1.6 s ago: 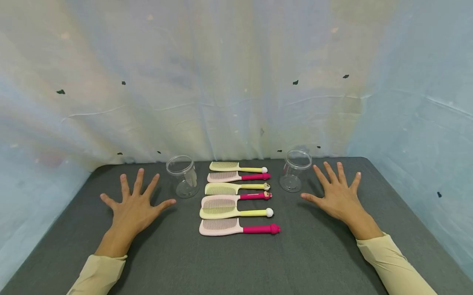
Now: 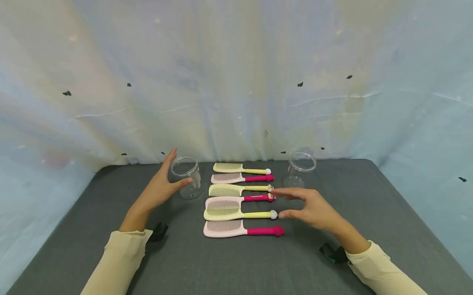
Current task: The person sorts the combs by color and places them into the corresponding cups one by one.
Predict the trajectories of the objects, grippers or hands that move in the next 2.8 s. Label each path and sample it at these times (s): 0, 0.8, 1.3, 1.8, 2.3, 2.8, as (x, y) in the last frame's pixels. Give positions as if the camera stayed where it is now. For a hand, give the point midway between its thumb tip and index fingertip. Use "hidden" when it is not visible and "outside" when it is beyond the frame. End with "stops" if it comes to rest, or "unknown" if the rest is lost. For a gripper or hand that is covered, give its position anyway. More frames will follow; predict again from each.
pink comb with magenta handle: (244, 230) (244, 230) (251, 225) (255, 216) (256, 212) (252, 200)
right hand: (274, 205) (273, 236) (278, 224) (279, 205) (276, 195) (270, 181)

